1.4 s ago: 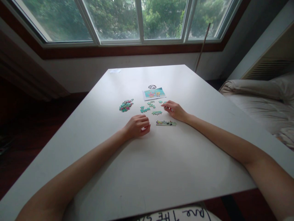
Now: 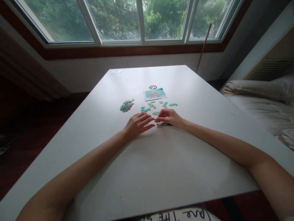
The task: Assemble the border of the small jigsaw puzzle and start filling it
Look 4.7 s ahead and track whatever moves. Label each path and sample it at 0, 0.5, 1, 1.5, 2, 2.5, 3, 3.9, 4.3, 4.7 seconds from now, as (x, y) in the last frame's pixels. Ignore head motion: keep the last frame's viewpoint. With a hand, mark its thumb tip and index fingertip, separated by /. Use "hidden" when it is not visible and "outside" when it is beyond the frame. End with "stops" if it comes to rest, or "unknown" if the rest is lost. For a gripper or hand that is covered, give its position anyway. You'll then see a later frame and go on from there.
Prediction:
left hand: (154, 125)/(154, 120) (154, 126)/(154, 122) (154, 126)/(153, 123) (155, 127)/(152, 123) (155, 127)/(156, 121) (155, 127)/(154, 124) (155, 128)/(154, 125) (156, 129)/(154, 125) (153, 125)/(155, 124) (151, 127)/(156, 127)

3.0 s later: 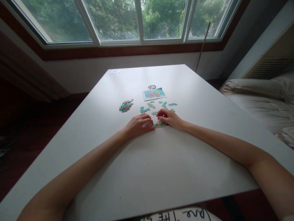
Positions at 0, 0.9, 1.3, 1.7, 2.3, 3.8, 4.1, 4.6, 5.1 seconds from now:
left hand: (154, 128)/(153, 125) (155, 129)/(153, 125) (153, 125)/(154, 124) (150, 127)/(155, 127) (150, 127)/(155, 128) (147, 124)/(146, 127) (146, 123)/(145, 126) (146, 124)/(145, 127) (147, 124)/(149, 126)
right hand: (159, 118)/(158, 118) (158, 118)/(157, 118) (158, 118)/(157, 118) (158, 118)/(157, 118) (158, 118)/(157, 119) (167, 106)/(166, 105) stops

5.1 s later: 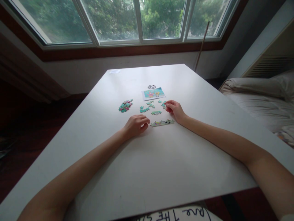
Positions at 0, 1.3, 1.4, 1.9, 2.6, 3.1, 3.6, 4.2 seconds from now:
pale green puzzle piece: (152, 125) (152, 125) (152, 125) (152, 125) (152, 125) (152, 125) (146, 125) (147, 126)
left hand: (146, 123)/(148, 125) (146, 126)/(156, 125) (146, 126)/(156, 125) (146, 126)/(156, 125) (146, 125)/(156, 125) (146, 124)/(153, 122) (145, 121)/(148, 121) (145, 128)/(145, 125)
right hand: (166, 105)/(165, 105) (161, 117)/(159, 118) (162, 116)/(160, 118) (162, 116)/(160, 118) (163, 116)/(161, 119) (163, 117)/(161, 120) (164, 110)/(162, 112) (165, 109)/(163, 110)

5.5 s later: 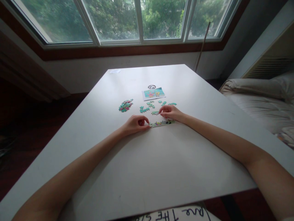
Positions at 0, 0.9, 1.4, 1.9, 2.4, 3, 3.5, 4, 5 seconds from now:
left hand: (149, 126)/(148, 125) (150, 127)/(150, 123) (151, 127)/(150, 124) (149, 124)/(150, 127) (150, 126)/(151, 129) (151, 128)/(152, 129) (149, 125)/(152, 124) (149, 127)/(151, 127) (151, 128)/(155, 127)
right hand: (161, 115)/(160, 114) (159, 123)/(157, 120) (159, 123)/(157, 120) (159, 123)/(157, 120) (169, 98)/(164, 106) (186, 91)/(177, 102) (179, 94)/(176, 101) (166, 109)/(166, 107) (166, 110)/(164, 108)

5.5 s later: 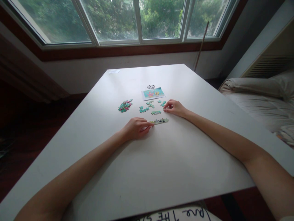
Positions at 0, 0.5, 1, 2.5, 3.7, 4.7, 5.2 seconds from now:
green puzzle corner piece: (164, 110) (172, 119) (173, 121) (174, 120) (177, 123) stops
green puzzle edge piece: (152, 101) (152, 101) (152, 101) (152, 101) (152, 101) (156, 105) (159, 110)
left hand: (150, 127)/(154, 127) (148, 127)/(152, 127) (146, 128)/(151, 128) (149, 127)/(154, 126) (151, 129)/(156, 127) (153, 139)/(160, 137) (147, 127)/(153, 126)
right hand: (165, 111)/(164, 109) (172, 121)/(173, 117) (173, 104)/(175, 105) (175, 121)/(179, 113) (163, 105)/(161, 102) (159, 107)/(154, 107) (158, 110)/(158, 109)

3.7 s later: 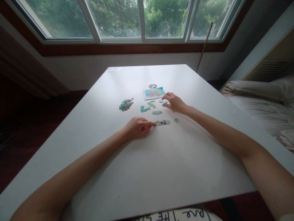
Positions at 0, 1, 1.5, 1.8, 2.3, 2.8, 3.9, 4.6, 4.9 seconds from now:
green puzzle corner piece: (176, 120) (176, 120) (176, 120) (176, 120) (176, 120) (176, 120) (176, 120) (172, 117) (171, 118)
green puzzle edge piece: (153, 101) (156, 104) (159, 108) (166, 117) stops
left hand: (151, 126)/(156, 126) (152, 137)/(159, 135) (147, 124)/(153, 124) stops
right hand: (164, 104)/(162, 101) (159, 106)/(155, 105) (159, 108)/(159, 107) (166, 116)/(166, 115) (168, 117)/(168, 117) (169, 122)/(168, 117) (168, 117)/(169, 117) (174, 119)/(173, 116) (173, 120)/(173, 118)

